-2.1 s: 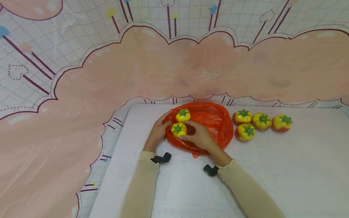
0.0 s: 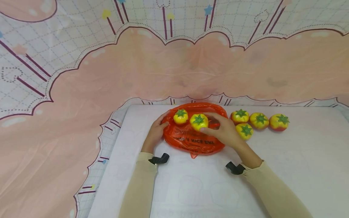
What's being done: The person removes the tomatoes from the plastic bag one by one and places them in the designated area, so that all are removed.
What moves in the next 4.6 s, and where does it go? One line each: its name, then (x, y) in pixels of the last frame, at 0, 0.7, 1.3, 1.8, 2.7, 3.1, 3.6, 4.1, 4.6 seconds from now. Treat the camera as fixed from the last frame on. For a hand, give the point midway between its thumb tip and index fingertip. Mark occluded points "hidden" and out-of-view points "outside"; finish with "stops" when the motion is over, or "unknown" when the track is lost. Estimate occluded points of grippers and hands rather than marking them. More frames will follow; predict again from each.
yellow-red tomato with green top: (199, 122) (206, 121) (217, 122) (227, 121) (243, 123) (249, 123) (257, 122) (263, 124) (264, 127)
right hand: (198, 122) (205, 121) (217, 121) (227, 121) (243, 123) (250, 122) (258, 122) (263, 124) (264, 127)

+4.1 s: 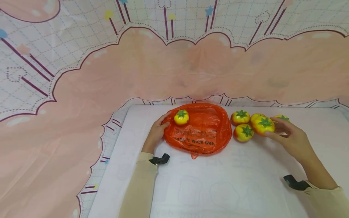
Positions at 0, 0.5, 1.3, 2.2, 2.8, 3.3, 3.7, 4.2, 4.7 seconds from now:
yellow-red tomato with green top: (264, 125) (264, 130) (263, 130) (263, 134) (263, 133) (262, 134) stops
right hand: (264, 126) (265, 128) (264, 129) (262, 132) (262, 133) (262, 133) (262, 133) (263, 132) (264, 129)

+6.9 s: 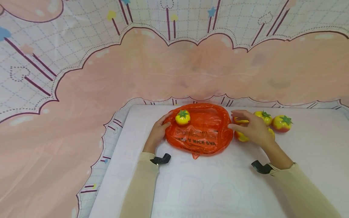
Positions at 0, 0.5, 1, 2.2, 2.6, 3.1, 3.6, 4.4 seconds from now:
right hand: (226, 118) (215, 121) (203, 120) (183, 118) (182, 117) stops

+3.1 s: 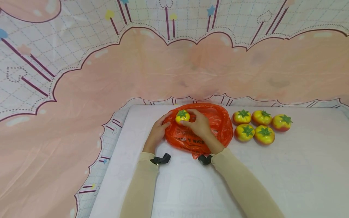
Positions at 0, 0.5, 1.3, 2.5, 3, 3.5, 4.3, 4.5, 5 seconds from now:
yellow-red tomato with green top: (183, 117) (183, 117) (183, 118) (191, 118) (196, 117) (201, 116) (213, 115) (216, 115) (222, 116)
right hand: (180, 116) (180, 116) (180, 116) (189, 117) (193, 116) (198, 115) (211, 114) (214, 114) (221, 115)

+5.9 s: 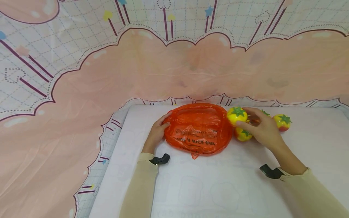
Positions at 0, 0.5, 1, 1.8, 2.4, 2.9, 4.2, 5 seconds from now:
yellow-red tomato with green top: (237, 116) (246, 116) (258, 117) (276, 119) (284, 121) (286, 123) (284, 130) (284, 131)
right hand: (236, 115) (246, 114) (259, 115) (276, 117) (286, 119) (290, 121) (286, 129) (284, 131)

